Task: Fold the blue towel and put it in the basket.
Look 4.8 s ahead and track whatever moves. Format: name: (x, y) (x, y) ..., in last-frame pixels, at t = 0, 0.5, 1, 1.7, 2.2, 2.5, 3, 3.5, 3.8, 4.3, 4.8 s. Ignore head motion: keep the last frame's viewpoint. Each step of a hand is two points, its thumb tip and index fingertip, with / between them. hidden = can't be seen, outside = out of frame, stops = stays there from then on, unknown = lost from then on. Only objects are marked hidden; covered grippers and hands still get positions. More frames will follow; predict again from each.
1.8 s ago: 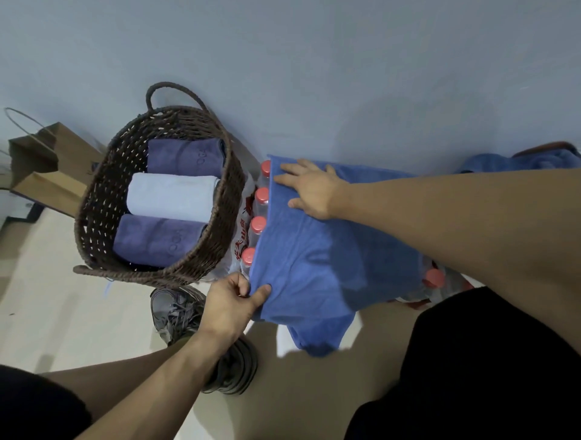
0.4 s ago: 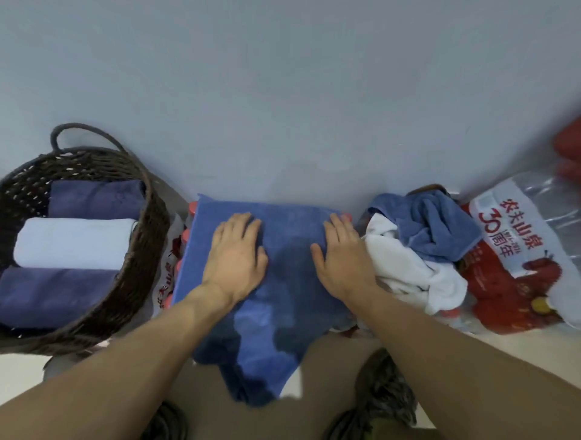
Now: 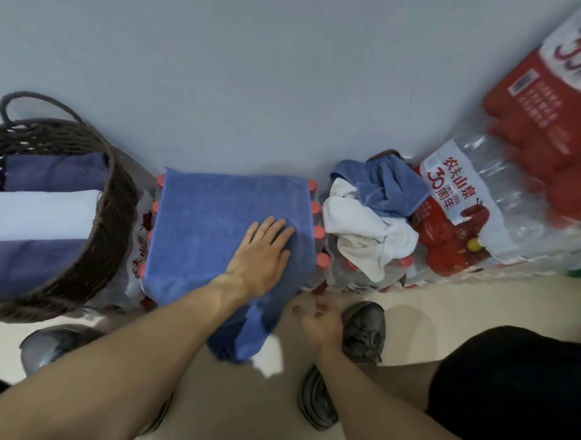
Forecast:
blue towel: (227, 245) (229, 247) (228, 252) (230, 266) (236, 251) (251, 247) (234, 249) (226, 252) (234, 238) (245, 231) (247, 235)
left hand: (285, 247)/(289, 222) (284, 250)/(287, 224) (285, 250)/(288, 225) (279, 240)/(259, 230) (270, 223)/(246, 220) (248, 267)/(233, 248) (268, 225)/(255, 226) (253, 208)/(249, 228) (246, 222)/(248, 222) (208, 205)/(206, 219) (176, 195)/(171, 219)
right hand: (298, 308)/(306, 301) (282, 306)/(296, 312) (276, 348)/(292, 349) (269, 220)/(267, 228) (284, 276)/(290, 273) (278, 241)/(293, 248) (263, 198)/(271, 171) (249, 180)/(247, 187) (280, 142)/(282, 166) (296, 183)/(299, 203) (322, 211)/(325, 225)

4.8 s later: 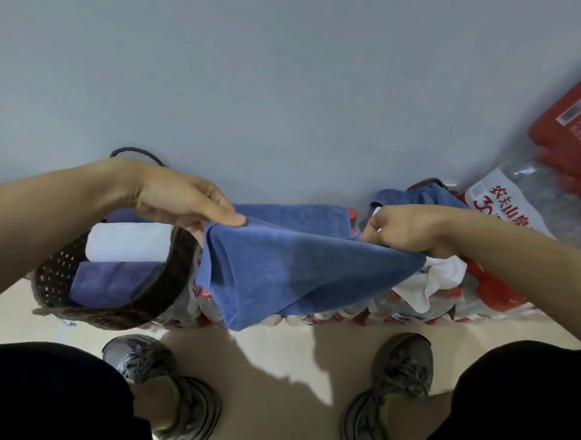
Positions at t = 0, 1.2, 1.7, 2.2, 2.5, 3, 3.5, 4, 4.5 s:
blue towel: (295, 263) (285, 259) (273, 269) (262, 267) (260, 265) (256, 272) (259, 271) (255, 274) (277, 263)
left hand: (240, 229)/(234, 248) (231, 251)/(220, 258) (236, 302)/(224, 306) (213, 309)/(211, 321) (212, 312)/(210, 323) (215, 317)/(211, 324) (206, 328)/(211, 338) (210, 331)/(213, 343) (222, 309)/(207, 310)
right hand: (363, 242)/(366, 255) (312, 238)/(323, 247) (239, 217)/(234, 203) (224, 196)/(233, 195) (227, 201)/(234, 203) (219, 200)/(234, 209) (212, 204)/(224, 204) (223, 204)/(228, 203) (264, 199)/(269, 190)

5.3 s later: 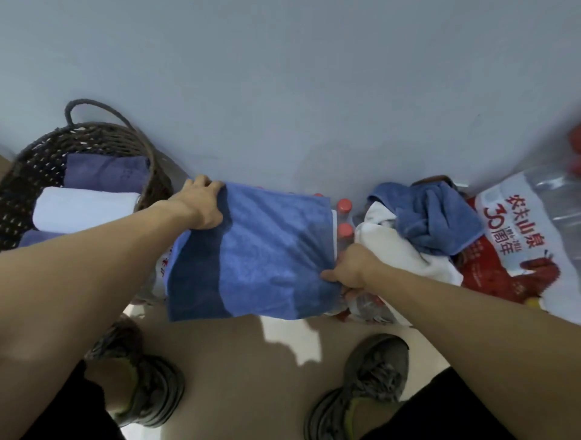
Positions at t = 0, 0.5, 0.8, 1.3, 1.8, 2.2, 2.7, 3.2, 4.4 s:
blue towel: (256, 254) (260, 259) (259, 262) (254, 262) (257, 261) (257, 259) (254, 258) (259, 263) (277, 260)
left hand: (216, 214)/(218, 185) (278, 198)/(273, 178) (288, 207)/(285, 194) (288, 213)/(290, 210) (278, 203)/(279, 192) (281, 194)/(276, 190) (283, 192)/(285, 193) (280, 206)/(282, 195) (196, 182)/(199, 188)
right hand: (320, 275)/(342, 267) (320, 233)/(337, 241) (317, 220)/(337, 212) (313, 222)/(316, 215) (326, 208)/(333, 213) (329, 215)/(333, 215) (308, 226)/(315, 217) (293, 217)/(303, 206) (371, 239)/(375, 227)

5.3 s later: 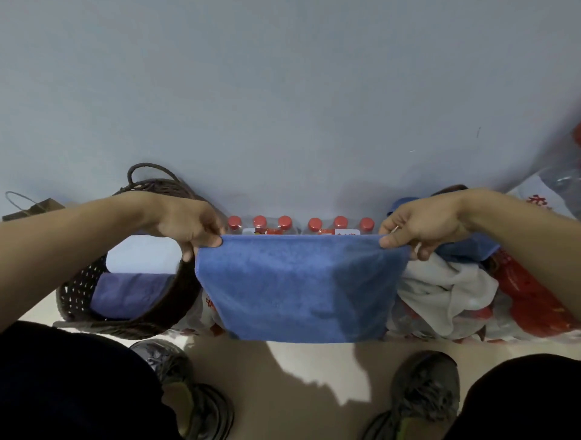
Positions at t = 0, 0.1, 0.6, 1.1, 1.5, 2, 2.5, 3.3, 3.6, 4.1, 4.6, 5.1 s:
blue towel: (301, 287) (301, 283) (301, 275) (299, 276) (297, 269) (292, 268) (294, 271) (295, 269) (295, 273) (292, 269) stops
left hand: (218, 244)/(215, 253) (220, 236)/(211, 243) (237, 217)/(239, 219) (244, 209)/(235, 207) (339, 262)/(341, 238) (346, 264)/(347, 238) (347, 265)/(347, 238) (366, 287)/(363, 273) (359, 303)/(365, 278) (357, 306)/(361, 278) (359, 304)/(362, 280) (364, 307)/(371, 275)
right hand: (381, 247)/(395, 250) (376, 237)/(386, 242) (363, 217)/(365, 215) (353, 222)/(359, 204) (363, 268)/(365, 267) (358, 304)/(368, 300) (375, 341)/(391, 346) (366, 337)/(371, 332) (370, 344)/(376, 341) (358, 320)/(356, 312) (379, 310)/(379, 319) (354, 339)/(360, 329)

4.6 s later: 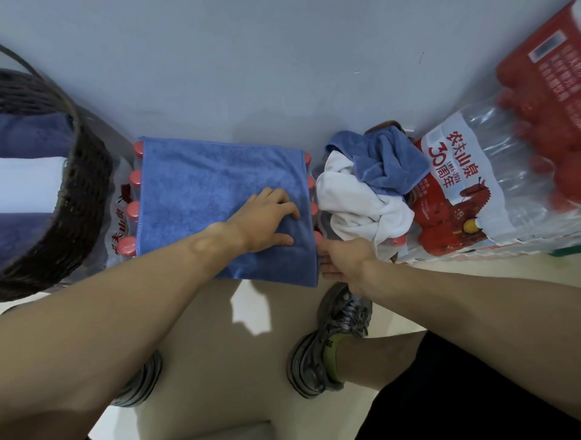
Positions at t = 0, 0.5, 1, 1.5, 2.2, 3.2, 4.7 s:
blue towel: (227, 209) (225, 204) (226, 207) (226, 209) (230, 197) (234, 185) (238, 202)
left hand: (296, 239)/(299, 215) (302, 242)/(309, 210) (299, 244)/(307, 211) (298, 242)/(305, 211) (293, 218)/(281, 202) (224, 230)/(199, 219) (151, 158)/(146, 171)
right hand: (316, 243)/(314, 252) (291, 273)/(296, 264) (295, 272)/(301, 267) (301, 271)/(298, 272) (288, 183)/(285, 185) (323, 145)/(322, 149) (307, 166)/(311, 184)

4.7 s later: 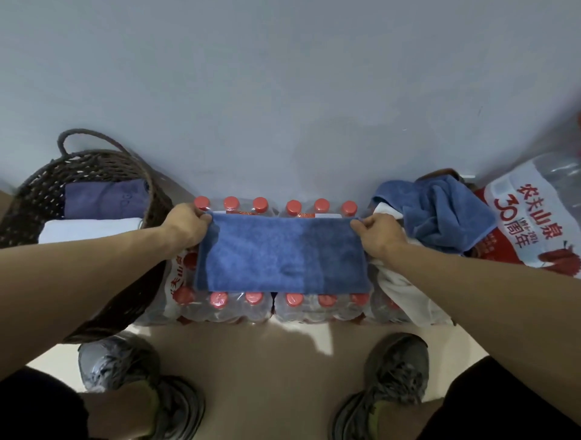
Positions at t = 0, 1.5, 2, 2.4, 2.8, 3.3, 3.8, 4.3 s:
blue towel: (282, 254) (278, 261) (287, 263) (280, 265) (245, 270) (240, 259) (245, 257) (231, 278)
left hand: (208, 213)/(203, 224) (299, 270)/(294, 235) (300, 269)/(287, 235) (285, 255)/(290, 250) (255, 222)/(262, 242) (218, 242)/(215, 244) (237, 285)/(217, 280) (245, 244)/(254, 235)
right hand: (353, 218)/(357, 237) (337, 252)/(350, 257) (366, 247)/(375, 256) (330, 238)/(345, 246) (237, 244)/(236, 245) (240, 284)/(239, 255) (245, 276)/(249, 259) (238, 283)/(240, 231)

